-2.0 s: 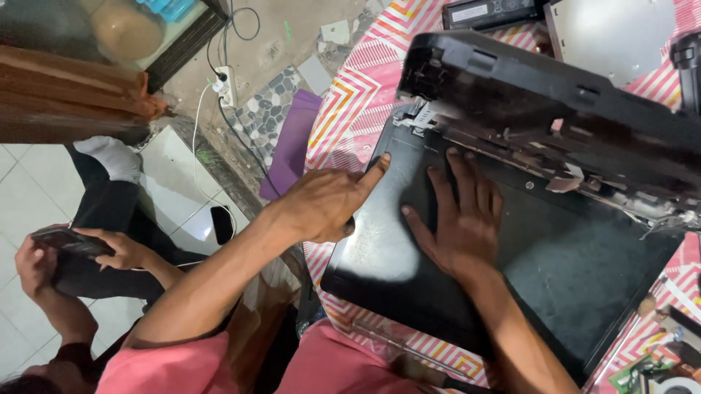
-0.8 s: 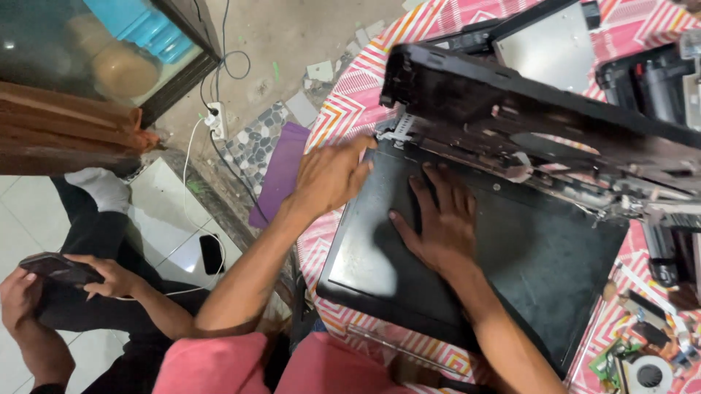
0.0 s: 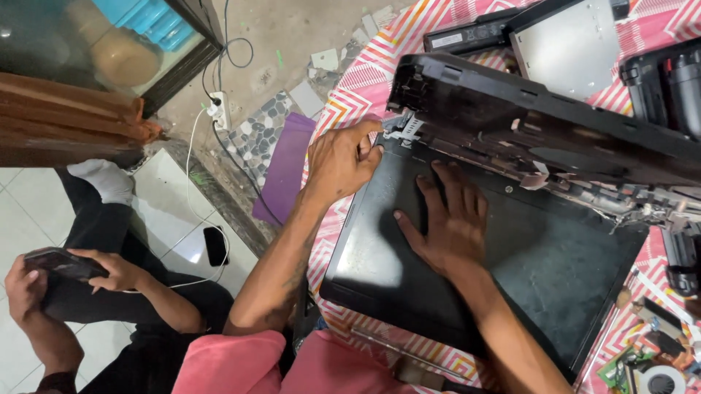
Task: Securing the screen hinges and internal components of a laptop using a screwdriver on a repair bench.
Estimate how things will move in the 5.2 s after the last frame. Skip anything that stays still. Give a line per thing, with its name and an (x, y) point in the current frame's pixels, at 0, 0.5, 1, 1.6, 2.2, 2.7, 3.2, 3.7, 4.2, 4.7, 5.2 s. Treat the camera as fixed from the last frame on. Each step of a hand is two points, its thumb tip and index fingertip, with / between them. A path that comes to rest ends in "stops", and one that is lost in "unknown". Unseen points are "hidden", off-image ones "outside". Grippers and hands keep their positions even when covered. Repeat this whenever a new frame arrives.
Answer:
long screwdriver with blue and white handle: (606, 334) (606, 334) (606, 334) (606, 334) (606, 334) (578, 380) outside outside outside outside outside
left hand: (374, 149)/(383, 132) (380, 124)/(389, 113) (379, 115)/(386, 104) (375, 157)/(389, 137) outside/(492, 388) (482, 378)/(483, 378) (487, 359)/(496, 359) (480, 309)/(486, 303) (463, 316)/(470, 311) (458, 303)/(468, 301) (456, 299)/(464, 295)
right hand: (396, 209)/(420, 179) (432, 249)/(445, 229) (616, 382)/(623, 372) (623, 377)/(632, 373) outside outside outside outside outside outside outside

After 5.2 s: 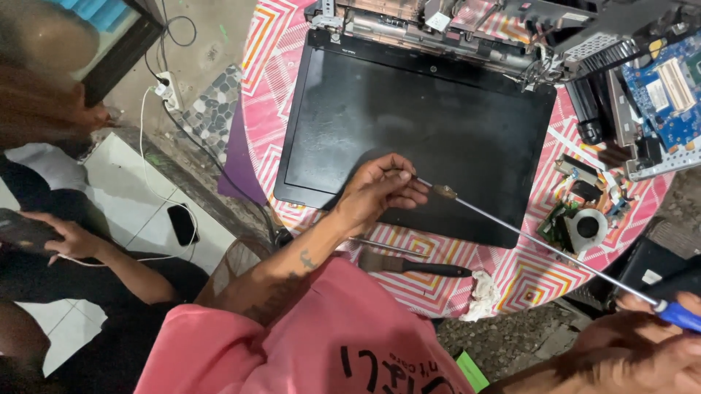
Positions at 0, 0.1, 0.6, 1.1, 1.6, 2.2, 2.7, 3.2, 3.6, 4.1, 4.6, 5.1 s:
long screwdriver with blue and white handle: (561, 253) (558, 226) (510, 38) (455, 13) outside (426, 9) (416, 11) (398, 21) (357, 20) outside outside outside
left hand: (404, 173)/(410, 170) (393, 148)/(400, 144) (357, 46)/(362, 31) (354, 36)/(357, 19) (354, 38)/(354, 14) (354, 35)/(353, 16) (357, 36)/(355, 17) (355, 38)/(353, 14) (356, 40)/(350, 14) (357, 40)/(351, 19) (363, 40)/(356, 19) (366, 40)/(356, 18)
right hand: outside/(698, 308) (698, 314)/(689, 271) (587, 56)/(601, 5) (502, 23)/outside outside (450, 20)/outside (423, 18)/outside (397, 40)/(408, 11) (334, 36)/(325, 13) outside outside outside

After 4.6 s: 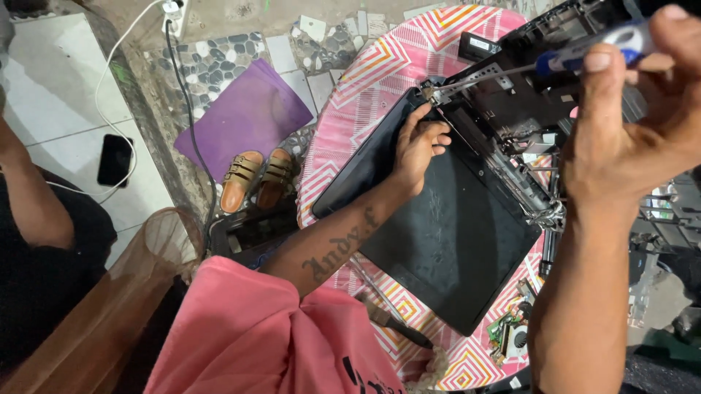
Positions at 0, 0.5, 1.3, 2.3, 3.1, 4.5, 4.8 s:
long screwdriver with blue and white handle: (526, 69) (532, 63) (549, 24) (532, 55) (529, 64) (540, 63) (536, 62)
right hand: (604, 45)/(669, 19) (639, 46)/outside outside outside/(635, 5) (596, 31)/(624, 15) (618, 40)/(625, 30) (590, 20)/(608, 37)

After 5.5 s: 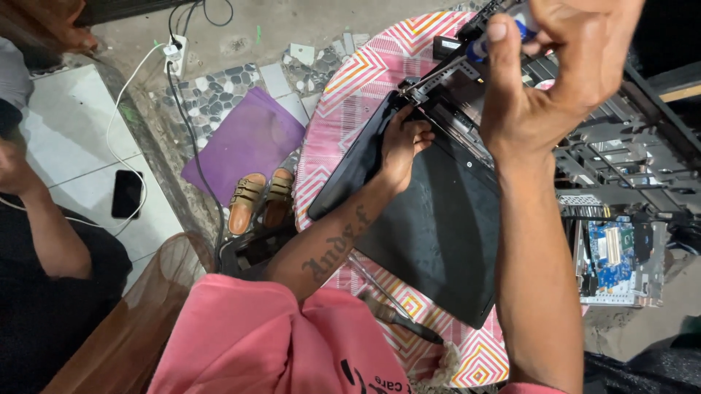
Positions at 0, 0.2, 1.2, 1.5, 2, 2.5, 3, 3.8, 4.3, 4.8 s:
long screwdriver with blue and white handle: (469, 55) (465, 51) (465, 58) (466, 54) (525, 114) (514, 295) (474, 343) (438, 343) (421, 336) (421, 336)
thin clear plastic stick: (377, 283) (377, 283) (377, 283) (377, 283) (377, 283) (377, 283) (377, 283) (371, 304) (345, 302) (345, 302)
left hand: (418, 126)/(413, 107) (419, 127)/(414, 108) (418, 127)/(415, 110) (436, 136)/(440, 128) (435, 133)/(438, 127) (439, 155)/(447, 145) (492, 196)/(499, 194) (369, 305)/(374, 296) (270, 335)/(256, 332) outside
right hand: (506, 8)/(523, 12) (500, 19)/(517, 8) (519, 44)/(520, 13) (489, 11)/(521, 1) (576, 96)/(629, 115) outside/(607, 392) outside (468, 376)/(486, 366) outside unknown

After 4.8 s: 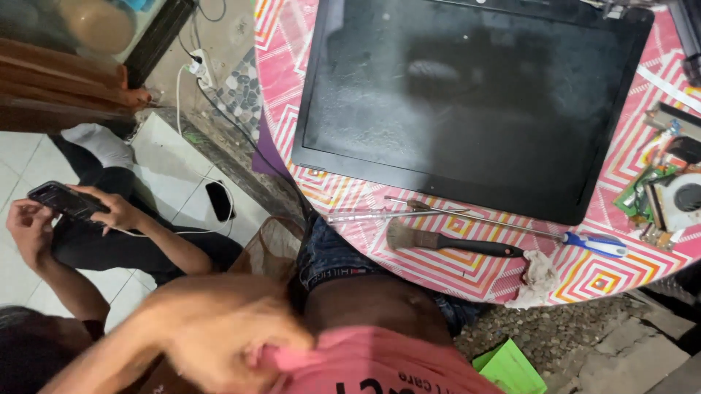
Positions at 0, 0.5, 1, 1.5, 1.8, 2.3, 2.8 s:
left hand: (248, 374)/(246, 358) (291, 150)/(246, 104) (302, 159)/(255, 125) (316, 166)/(259, 128) (326, 169)/(259, 124) (358, 167)/(301, 109) (386, 168)/(358, 100)

